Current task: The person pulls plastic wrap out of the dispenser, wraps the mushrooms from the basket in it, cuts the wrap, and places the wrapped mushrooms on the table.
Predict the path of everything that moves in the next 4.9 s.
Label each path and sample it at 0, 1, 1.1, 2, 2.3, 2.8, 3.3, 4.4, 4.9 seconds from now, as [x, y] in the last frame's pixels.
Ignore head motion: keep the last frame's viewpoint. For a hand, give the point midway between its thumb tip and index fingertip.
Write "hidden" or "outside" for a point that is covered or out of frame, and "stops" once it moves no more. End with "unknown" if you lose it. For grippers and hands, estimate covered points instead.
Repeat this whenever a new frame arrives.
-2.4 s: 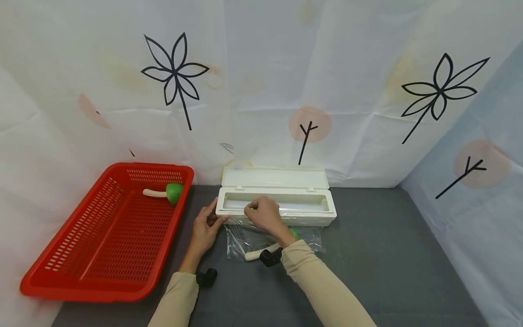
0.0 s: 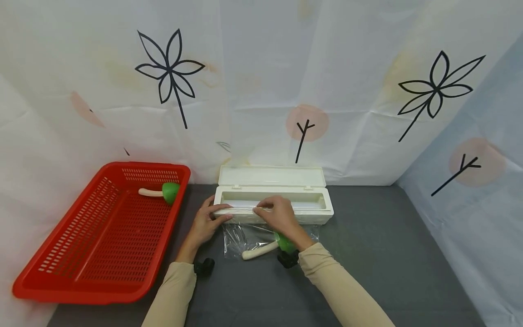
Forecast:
small green slide cutter of the wrap dispenser: hidden [267, 209] [268, 209] [272, 210] [272, 210] [274, 209] [277, 209] [302, 209] [301, 209]
right hand: [253, 210] [265, 212] [267, 211] [270, 212] [271, 212] [273, 212] [278, 211] [302, 211] [316, 201]

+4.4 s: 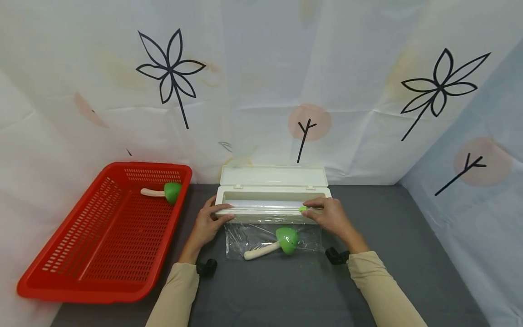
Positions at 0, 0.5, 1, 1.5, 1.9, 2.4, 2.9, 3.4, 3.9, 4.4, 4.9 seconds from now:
small green slide cutter of the wrap dispenser: [303, 209] [302, 209] [303, 209] [303, 209] [304, 209] [305, 209] [306, 209] [309, 210] [315, 210] [319, 210] [326, 211]
right hand: [303, 211] [318, 201] [318, 205] [316, 206] [316, 204] [315, 204] [316, 204] [316, 203] [320, 204] [322, 203] [326, 203]

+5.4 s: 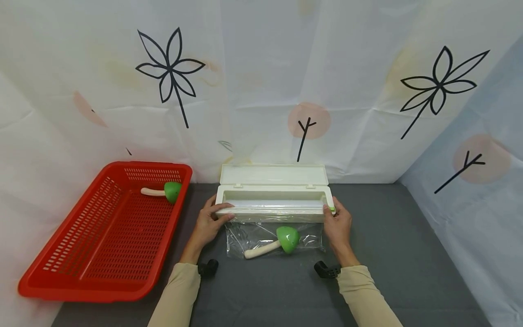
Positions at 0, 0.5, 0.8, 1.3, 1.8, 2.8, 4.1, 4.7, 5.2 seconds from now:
left hand: [231, 213] [231, 213] [231, 212] [226, 206] [232, 227] [229, 234] [239, 254] [237, 252] [238, 245]
right hand: [329, 202] [329, 202] [330, 202] [329, 216] [318, 225] [326, 238] [306, 247] [314, 251] [318, 249]

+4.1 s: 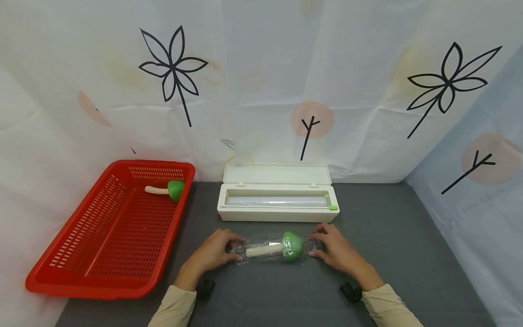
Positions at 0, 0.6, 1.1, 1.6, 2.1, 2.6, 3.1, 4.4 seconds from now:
toy mushroom with green cap and white stem: [281, 248] [282, 246] [282, 243] [284, 241] [284, 243] [285, 246] [283, 238] [286, 232]
sheet of clear plastic wrap: [276, 248] [279, 246] [280, 242] [281, 241] [281, 244] [281, 247] [280, 239] [282, 233]
left hand: [242, 253] [239, 251] [240, 244] [242, 239] [244, 243] [245, 243] [244, 237] [247, 231]
right hand: [309, 247] [317, 251] [321, 250] [318, 244] [316, 250] [311, 249] [316, 242] [317, 232]

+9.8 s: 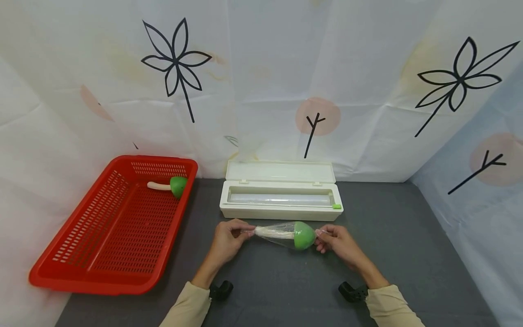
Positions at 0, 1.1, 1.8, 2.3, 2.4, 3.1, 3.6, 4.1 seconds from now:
left hand: [253, 233] [249, 234] [249, 234] [249, 236] [249, 236] [249, 238] [244, 237] [240, 246]
right hand: [315, 236] [319, 234] [319, 239] [318, 240] [319, 240] [315, 243] [303, 239] [298, 240]

